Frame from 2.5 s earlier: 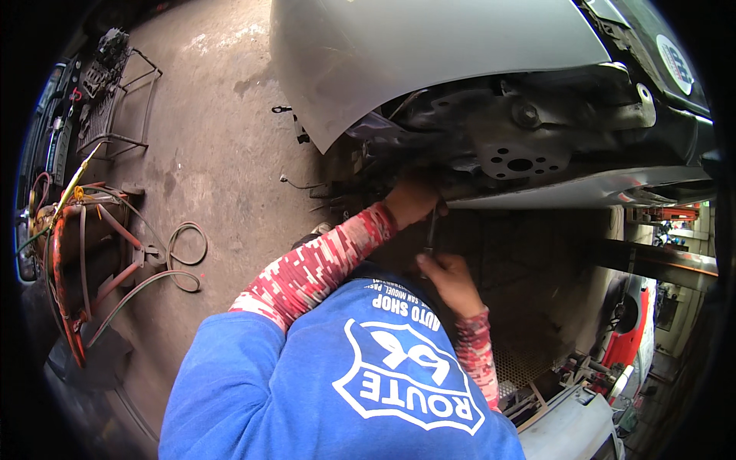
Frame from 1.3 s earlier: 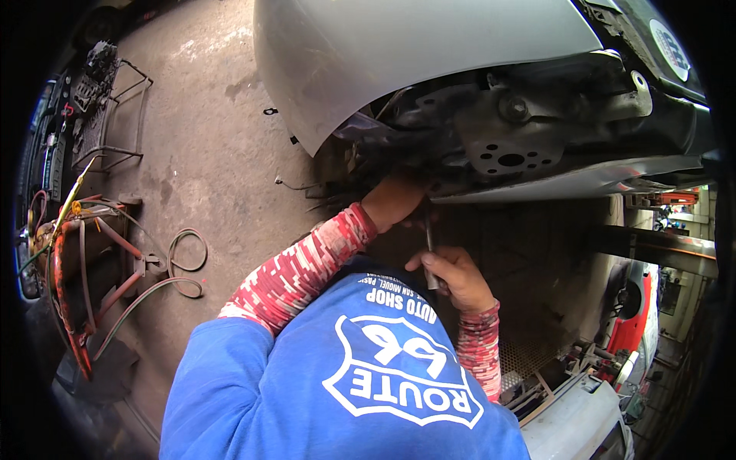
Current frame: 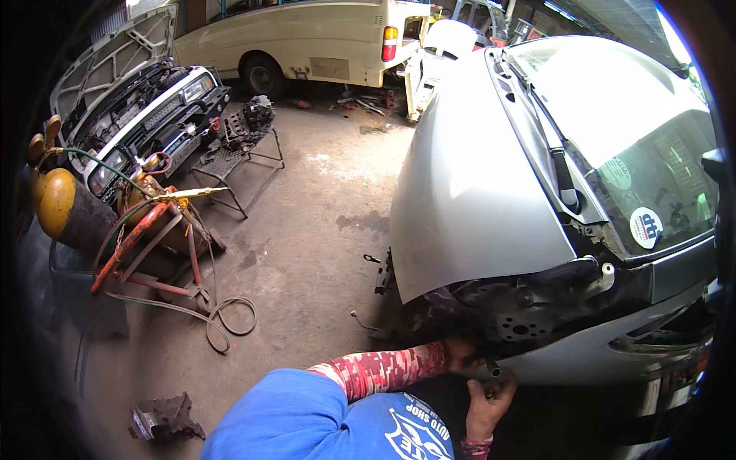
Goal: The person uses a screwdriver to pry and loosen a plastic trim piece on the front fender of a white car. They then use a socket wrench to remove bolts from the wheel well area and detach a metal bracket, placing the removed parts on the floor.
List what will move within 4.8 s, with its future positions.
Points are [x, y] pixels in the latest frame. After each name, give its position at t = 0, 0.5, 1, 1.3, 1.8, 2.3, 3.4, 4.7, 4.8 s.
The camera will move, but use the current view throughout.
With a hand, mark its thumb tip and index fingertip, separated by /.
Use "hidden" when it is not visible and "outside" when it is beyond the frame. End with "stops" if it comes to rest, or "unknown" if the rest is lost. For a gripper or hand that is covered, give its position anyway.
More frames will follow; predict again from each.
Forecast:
L-shaped metal socket wrench: [492, 368] [496, 348] [488, 407] [486, 420] [491, 416] [445, 363] [451, 346] [438, 349] [438, 350]
left hand: [485, 343]/[488, 348] [481, 354]/[483, 355] [481, 352]/[489, 342] [488, 357]/[497, 345] [475, 353]/[484, 338] [410, 368]/[413, 375] [439, 346]/[443, 342] [426, 344]/[431, 346] [430, 347]/[437, 342]
right hand: [481, 375]/[494, 369] [488, 347]/[489, 344] [474, 407]/[479, 408] [474, 418]/[477, 423] [493, 409]/[488, 412] [479, 363]/[463, 365] [487, 349]/[475, 351] [475, 347]/[467, 345] [480, 347]/[470, 346]

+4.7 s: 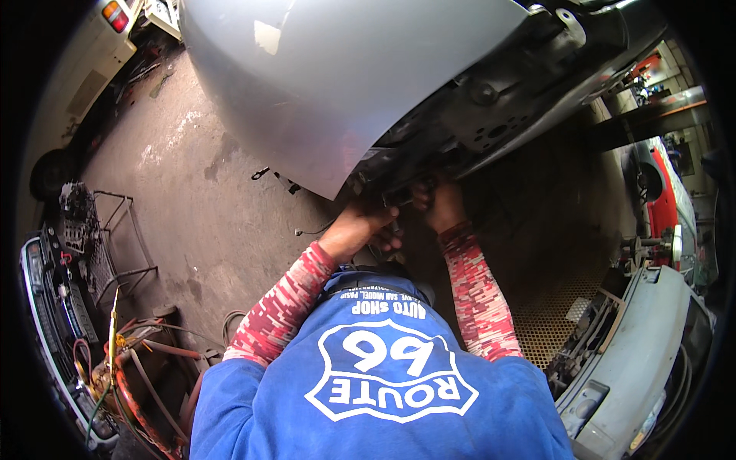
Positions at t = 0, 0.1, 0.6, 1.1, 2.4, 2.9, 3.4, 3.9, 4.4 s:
L-shaped metal socket wrench: [403, 201] [403, 201] [404, 199] [395, 187] [404, 186] [403, 188] [394, 191] [399, 189] [400, 193]
left hand: [390, 211]/[394, 205] [396, 209]/[396, 197] [382, 206]/[385, 194] [382, 197]/[379, 182] [390, 199]/[389, 190] [393, 202]/[392, 201] [387, 199]/[380, 193] [389, 200]/[391, 194] [383, 196]/[398, 212]
right hand: [431, 167]/[422, 171] [436, 163]/[426, 171] [445, 163]/[432, 170] [434, 153]/[414, 160] [449, 161]/[435, 166] [443, 162]/[430, 169] [438, 167]/[425, 164] [440, 169]/[438, 161] [441, 166]/[432, 168]

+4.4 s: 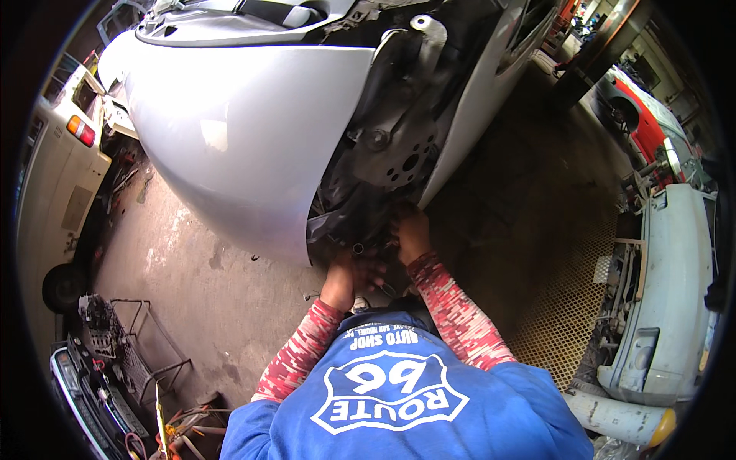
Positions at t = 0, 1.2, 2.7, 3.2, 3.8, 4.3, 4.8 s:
L-shaped metal socket wrench: [370, 238] [369, 225] [373, 225] [367, 215] [350, 230] [366, 239] [366, 242]
left hand: [354, 246]/[375, 255] [357, 263]/[365, 254] [355, 231]/[374, 240] [348, 227]/[350, 219] [339, 250]/[351, 257] [353, 245]/[348, 239] [349, 251]/[353, 239]
right hand: [399, 200]/[393, 204] [402, 193]/[393, 200] [398, 181]/[395, 194] [395, 177]/[392, 186] [374, 203]/[369, 209] [385, 201]/[377, 206] [390, 200]/[380, 208]

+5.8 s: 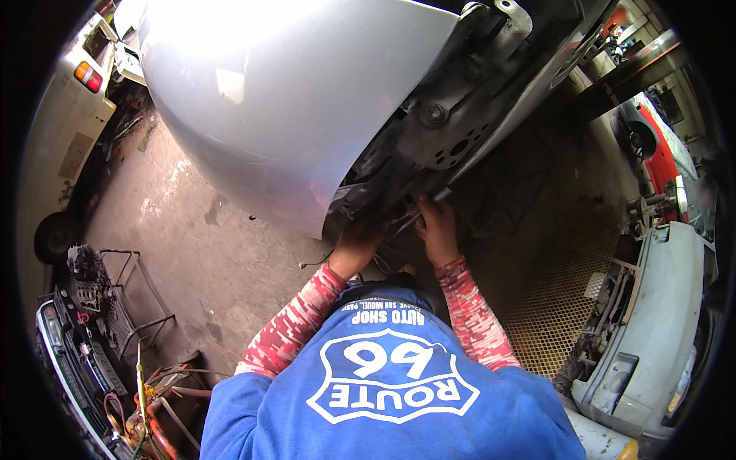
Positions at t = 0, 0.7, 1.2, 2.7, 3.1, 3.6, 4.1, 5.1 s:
L-shaped metal socket wrench: [416, 214] [492, 261] [513, 225] [487, 232] [498, 227] [487, 231] [487, 236] [482, 247]
left hand: [386, 228]/[387, 216] [439, 195]/[440, 183] [434, 207]/[426, 187] [430, 208]/[424, 188] [397, 209]/[401, 185] [399, 181]/[397, 178] [403, 180]/[402, 175] [418, 209]/[414, 185]
right hand: [423, 197]/[417, 207] [492, 259]/[489, 268] [508, 221]/[509, 228] [487, 241]/[484, 240] [496, 229]/[491, 227] [485, 233]/[486, 239] [485, 238]/[487, 243] [481, 251]/[482, 253]

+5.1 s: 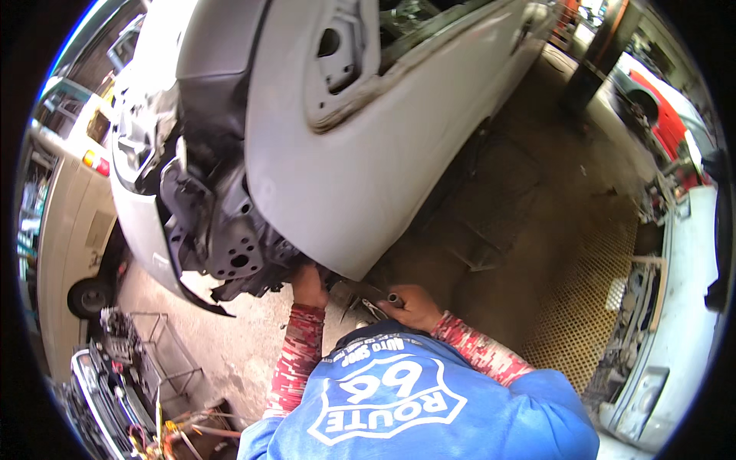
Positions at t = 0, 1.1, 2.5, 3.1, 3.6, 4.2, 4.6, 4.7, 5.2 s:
L-shaped metal socket wrench: [386, 300] [381, 292] [390, 297] [382, 289] [370, 293] [332, 279] [307, 267] hidden hidden
left hand: [325, 270]/[317, 249] [316, 261]/[313, 244] [333, 267]/[322, 243] [326, 281]/[326, 271] [305, 268]/[301, 254] [303, 242]/[303, 228] [296, 230]/[297, 226] stops
right hand: [379, 306]/[393, 305] [375, 297]/[390, 296] [377, 303]/[392, 305] [378, 255]/[370, 271] [361, 253]/[345, 268] [318, 289]/[321, 293] [291, 277]/[295, 269] [286, 271]/[291, 261] [283, 263]/[289, 251]

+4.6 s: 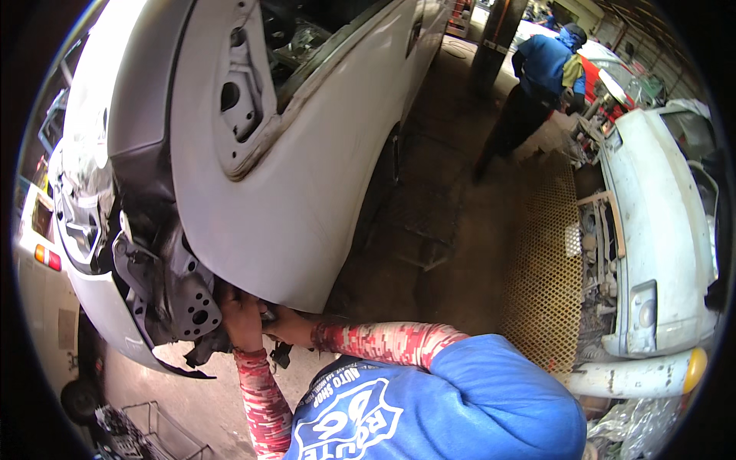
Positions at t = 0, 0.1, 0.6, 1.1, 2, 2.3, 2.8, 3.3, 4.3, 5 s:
right hand: [256, 329]/[257, 320] [249, 324]/[251, 314] [244, 318]/[246, 305] [242, 315]/[247, 303] [245, 309]/[251, 299] [247, 309]/[254, 301] [261, 305]/[256, 290] [253, 319]/[251, 293] stops

